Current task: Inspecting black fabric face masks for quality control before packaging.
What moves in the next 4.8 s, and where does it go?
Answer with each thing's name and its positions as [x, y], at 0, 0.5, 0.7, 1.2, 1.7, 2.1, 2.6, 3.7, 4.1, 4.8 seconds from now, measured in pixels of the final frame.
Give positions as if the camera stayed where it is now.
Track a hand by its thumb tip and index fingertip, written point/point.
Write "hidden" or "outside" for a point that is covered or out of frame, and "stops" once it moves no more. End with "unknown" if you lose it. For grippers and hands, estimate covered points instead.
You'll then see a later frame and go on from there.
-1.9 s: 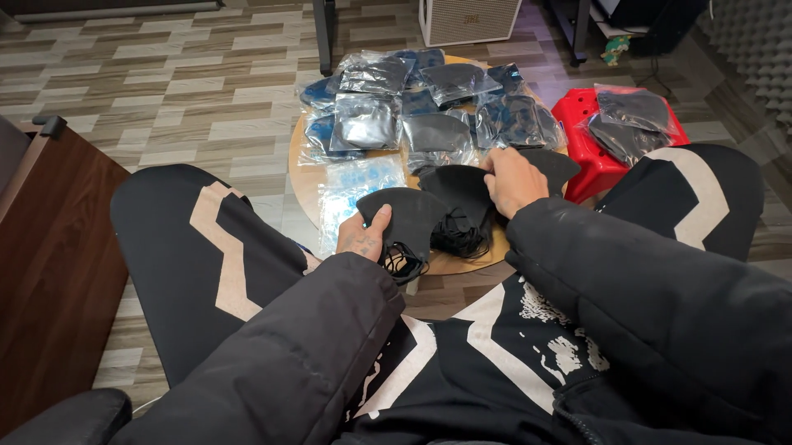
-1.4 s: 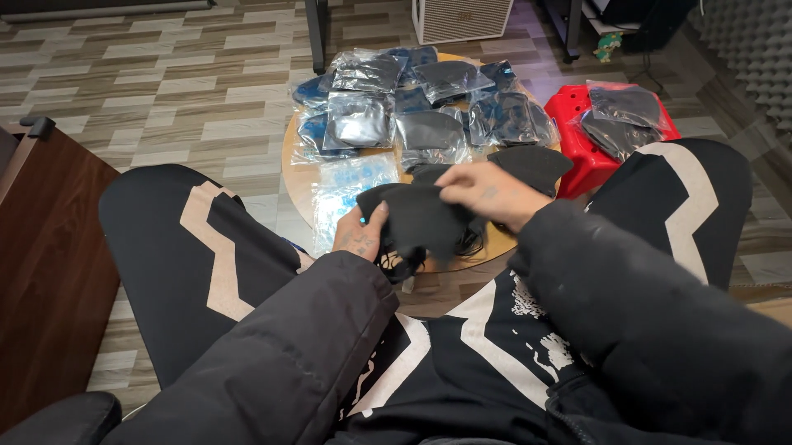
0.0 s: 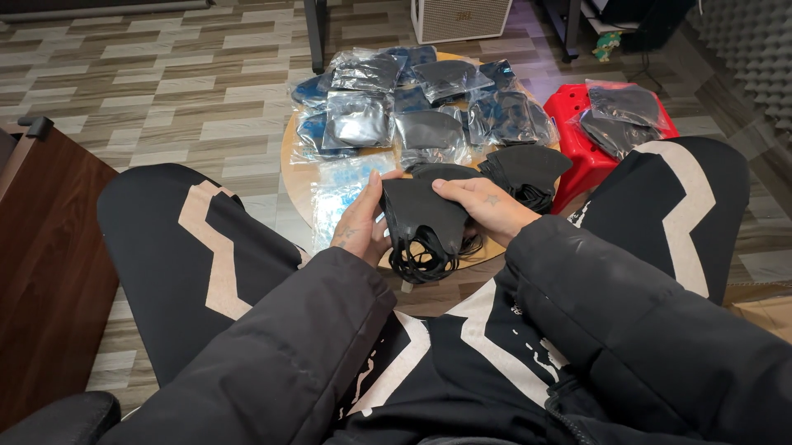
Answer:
small stack of black face masks: [423, 220] [436, 208] [440, 211] [451, 205] [452, 206] [454, 204] [453, 205] [454, 207] [454, 206] [479, 133]
clear plastic bag with blue print: [346, 194] [346, 194] [346, 194] [346, 194] [369, 202] [371, 200] [367, 203] [386, 211] [381, 204] [408, 177]
left hand: [376, 173]/[399, 172] [413, 204]/[406, 200] [411, 198]/[399, 198] [374, 221]/[347, 215] [351, 221]/[330, 218] [329, 214]/[321, 210] [323, 209]/[319, 208] [359, 199]/[354, 190] [354, 181]/[353, 178] [390, 176]/[377, 161]
right hand: [436, 184]/[430, 203] [431, 182]/[437, 187] [434, 194]/[441, 191] [454, 190]/[466, 184] [458, 189]/[468, 184] [459, 188]/[468, 186] [462, 189]/[470, 186] [456, 190]/[467, 186] [453, 190]/[463, 186] [480, 118]/[478, 103]

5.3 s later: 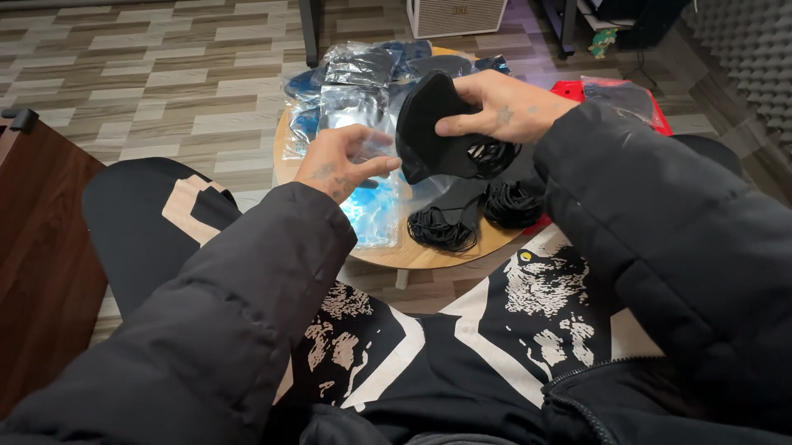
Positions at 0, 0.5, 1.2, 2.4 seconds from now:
small stack of black face masks: [443, 130] [439, 162] [439, 174] [403, 142]
clear plastic bag with blue print: [398, 167] [413, 159] [424, 168] [403, 124]
left hand: [399, 162]/[393, 144] [416, 148]/[407, 134] [387, 159]/[370, 142] [379, 129]/[378, 135]
right hand: [436, 126]/[418, 113] [441, 161]/[436, 149] [456, 173]/[459, 176] [440, 169]/[431, 176]

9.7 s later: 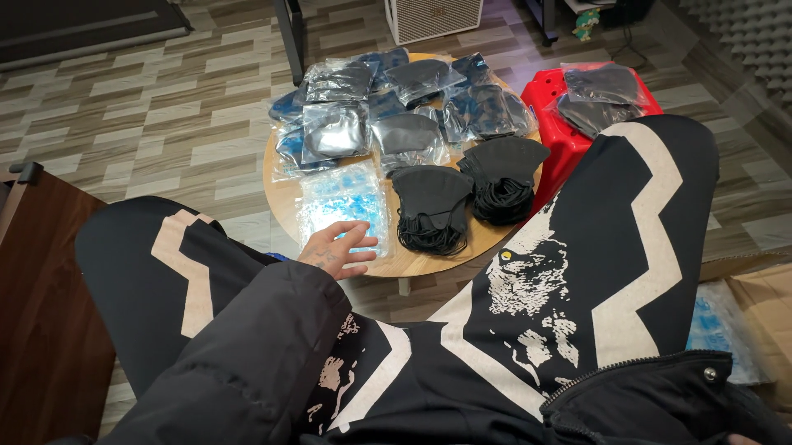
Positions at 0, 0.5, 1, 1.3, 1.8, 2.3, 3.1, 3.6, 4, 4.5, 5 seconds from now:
thick bundle of black face masks: hidden hidden hidden [242, 218] [237, 207] [147, 230] [366, 189] [381, 192] [348, 235] stops
left hand: [363, 227]/[366, 225] [362, 207]/[363, 207] [375, 141]/[362, 123] [391, 155]/[361, 101] [428, 184]/[391, 153] [436, 193]/[402, 185] [423, 193]/[388, 179] [407, 195]/[377, 183] [379, 214]/[359, 196] [373, 228]/[367, 214] [373, 203]/[370, 199]

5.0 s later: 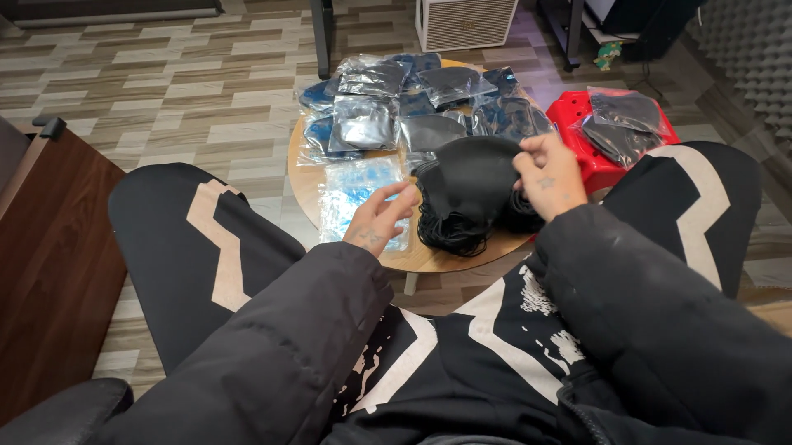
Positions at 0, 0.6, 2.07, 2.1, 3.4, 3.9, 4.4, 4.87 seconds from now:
black fabric face mask: [473, 173] [394, 218] [401, 215] [399, 215] [400, 225] hidden hidden hidden
black fabric face mask: hidden [455, 183] [487, 161] [486, 162] [434, 224] [436, 222] [422, 220] [400, 219]
left hand: [417, 191]/[407, 189] [385, 205]/[359, 213] [386, 196]/[380, 205] [382, 197]/[376, 206] [411, 182]/[409, 193] [399, 180]/[414, 178] [413, 196]/[406, 209] [385, 200]/[376, 213]
right hand: [516, 161]/[513, 151] [480, 184]/[487, 166] [524, 149]/[520, 143] [529, 150]/[525, 144] [453, 196]/[447, 209] [457, 195]/[446, 214] [454, 186]/[448, 201] [475, 192]/[486, 162]

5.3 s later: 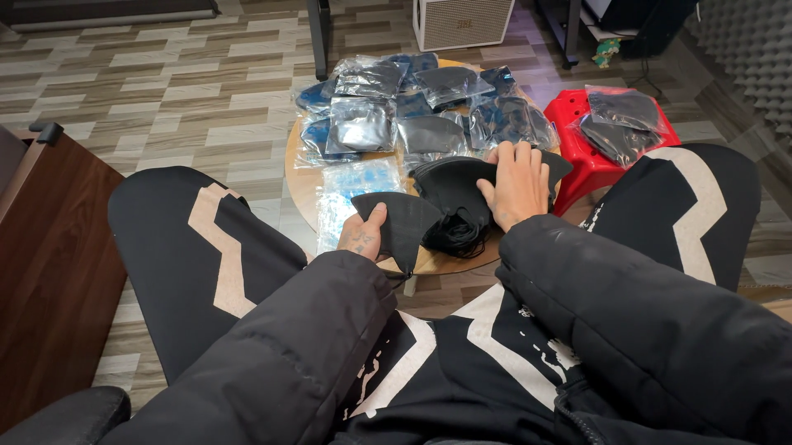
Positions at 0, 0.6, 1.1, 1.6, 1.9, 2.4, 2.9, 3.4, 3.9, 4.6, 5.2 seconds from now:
black fabric face mask: [454, 183] [458, 181] [463, 206] [421, 222] [425, 222] [427, 217] [426, 214] [397, 214] [399, 215] [401, 214] hidden
black fabric face mask: hidden hidden hidden [453, 173] [453, 173] [453, 173] [453, 173] [453, 173] [453, 173] [471, 176] [414, 213]
left hand: [386, 203]/[375, 215] [386, 203]/[373, 215] [383, 199]/[373, 211] [409, 198]/[398, 206] [398, 165]/[395, 203] [380, 179]/[395, 170] [395, 177]/[406, 180] [382, 200]/[372, 211] [390, 198]/[380, 208] [392, 196]/[382, 206] [400, 184]/[392, 196]
right hand: [481, 182]/[498, 166] [490, 172]/[494, 165] [476, 179]/[470, 175] [441, 205]/[445, 203] [442, 201]/[448, 199] [450, 197]/[439, 207] [440, 187]/[433, 198] [465, 194]/[474, 175] [474, 190]/[487, 164] [492, 159]/[495, 153] [436, 199]/[433, 194]

